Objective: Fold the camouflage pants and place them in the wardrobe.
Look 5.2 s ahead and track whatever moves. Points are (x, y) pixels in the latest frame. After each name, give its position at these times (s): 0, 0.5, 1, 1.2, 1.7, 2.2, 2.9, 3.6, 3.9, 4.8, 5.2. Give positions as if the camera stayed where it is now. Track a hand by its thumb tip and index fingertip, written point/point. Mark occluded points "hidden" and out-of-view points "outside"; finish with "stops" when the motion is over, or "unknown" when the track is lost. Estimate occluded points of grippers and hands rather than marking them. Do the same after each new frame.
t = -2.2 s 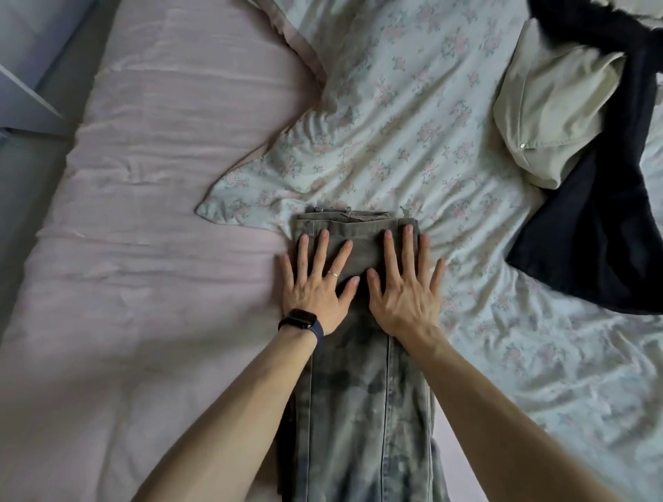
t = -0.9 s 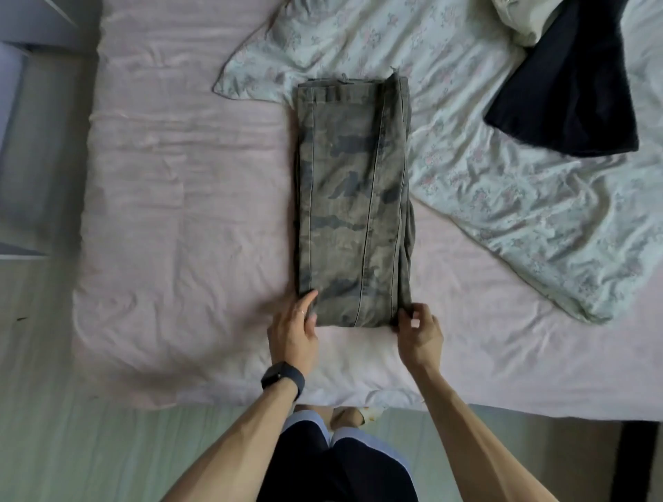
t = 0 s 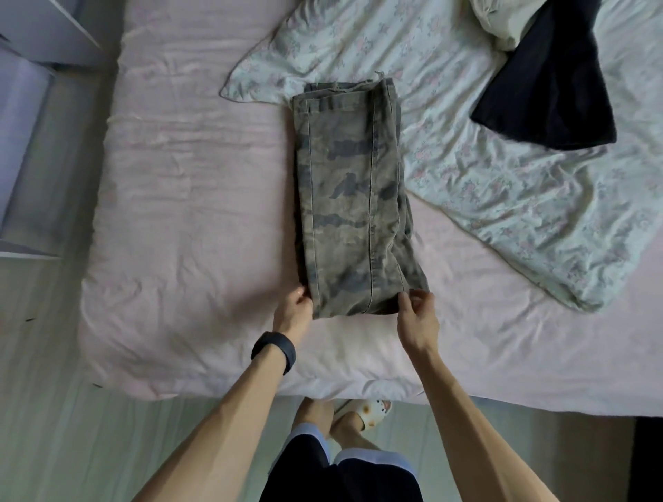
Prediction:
camouflage pants: (353, 202) (353, 199) (345, 201) (347, 199) (347, 202) (347, 205) (350, 239) (343, 225) (348, 236) stops
left hand: (307, 299)/(317, 290) (317, 294)/(321, 288) (361, 300)/(356, 263) (333, 285)/(323, 260) (328, 337)/(341, 295) (316, 312)/(336, 274) (310, 198)/(300, 184) (340, 232)/(337, 199) (336, 234)/(338, 202) (340, 237)/(308, 200) (340, 237)/(312, 206)
right hand: (402, 293)/(405, 300) (414, 288)/(414, 300) (377, 295)/(390, 268) (360, 288)/(363, 261) (370, 330)/(371, 291) (370, 308)/(360, 283) (388, 194)/(402, 186) (350, 217)/(356, 189) (362, 224)/(372, 196) (351, 233)/(384, 202) (355, 235)/(386, 208)

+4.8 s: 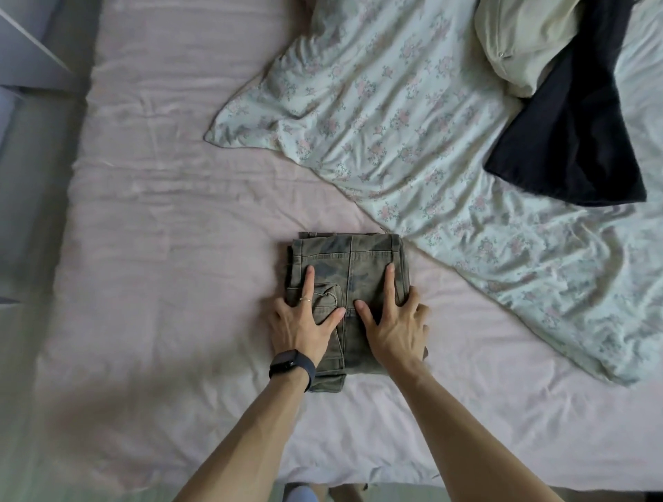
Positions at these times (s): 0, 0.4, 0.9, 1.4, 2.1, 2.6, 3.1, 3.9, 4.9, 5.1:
camouflage pants: (350, 307) (350, 313) (259, 389) hidden hidden hidden hidden hidden hidden hidden
left hand: (345, 307)/(308, 266) (345, 308)/(312, 272) (252, 360)/(175, 317) unknown
right hand: (357, 302)/(394, 267) (362, 304)/(396, 273) (283, 348)/(319, 281) unknown

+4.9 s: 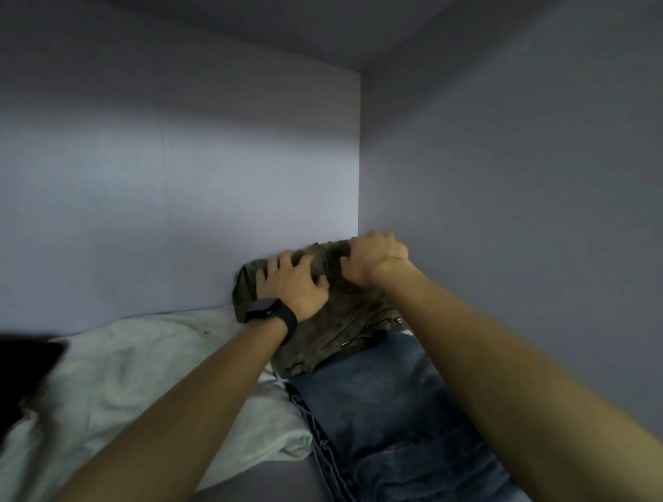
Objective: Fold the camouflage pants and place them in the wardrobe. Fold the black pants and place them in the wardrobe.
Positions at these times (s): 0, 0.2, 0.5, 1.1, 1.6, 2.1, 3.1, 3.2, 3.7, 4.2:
camouflage pants: (329, 302) (324, 302) (315, 316) (336, 319) (503, 490) hidden hidden hidden hidden hidden
left hand: (325, 277)/(313, 253) (343, 296)/(315, 264) (348, 316)/(320, 284) (308, 327)/(310, 303) outside unknown
right hand: (342, 256)/(355, 249) (324, 265)/(325, 243) (328, 292)/(334, 270) (351, 331)/(353, 303) outside unknown

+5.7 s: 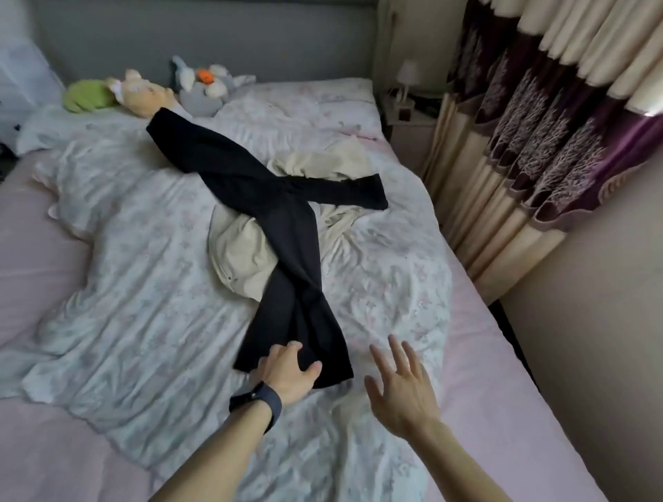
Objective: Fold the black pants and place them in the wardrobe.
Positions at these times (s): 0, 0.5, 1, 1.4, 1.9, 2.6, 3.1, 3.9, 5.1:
black pants: (271, 202) (286, 223) (207, 251) (197, 339) (279, 437) (294, 366) (308, 453) outside outside
left hand: (321, 360)/(301, 343) (301, 353)/(297, 330) outside outside outside (239, 347)/(220, 350) (288, 428)/(278, 389) (398, 476)/(389, 442) unknown
right hand: (370, 373)/(374, 340) (364, 377)/(365, 351) (250, 378)/(308, 345) outside outside (281, 356)/(279, 330) outside/(371, 496) outside unknown

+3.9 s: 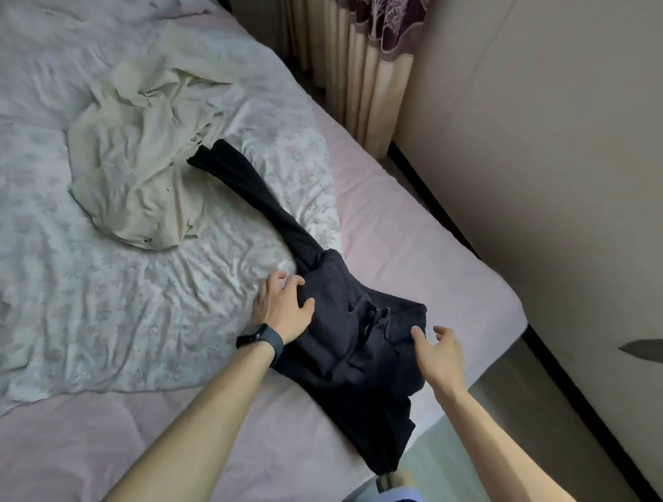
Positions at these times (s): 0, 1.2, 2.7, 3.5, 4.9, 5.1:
black pants: (347, 336) (171, 453) hidden hidden outside outside

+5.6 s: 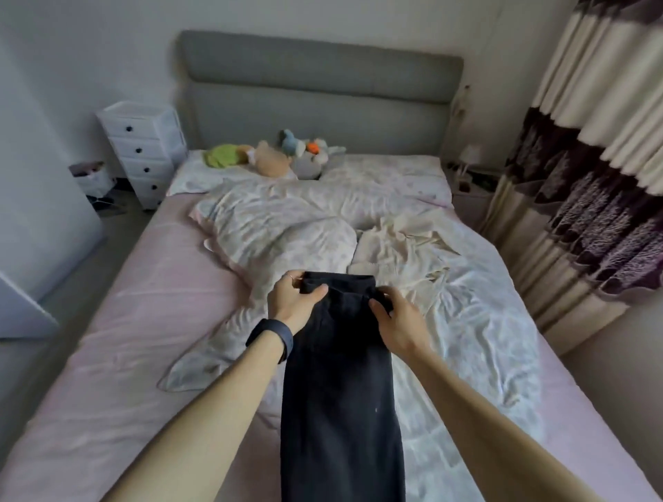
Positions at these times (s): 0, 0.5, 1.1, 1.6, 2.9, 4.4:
black pants: (340, 414) outside outside outside outside outside
left hand: (328, 286)/(314, 278) outside outside outside outside unknown
right hand: (373, 300)/(376, 289) outside outside outside outside outside

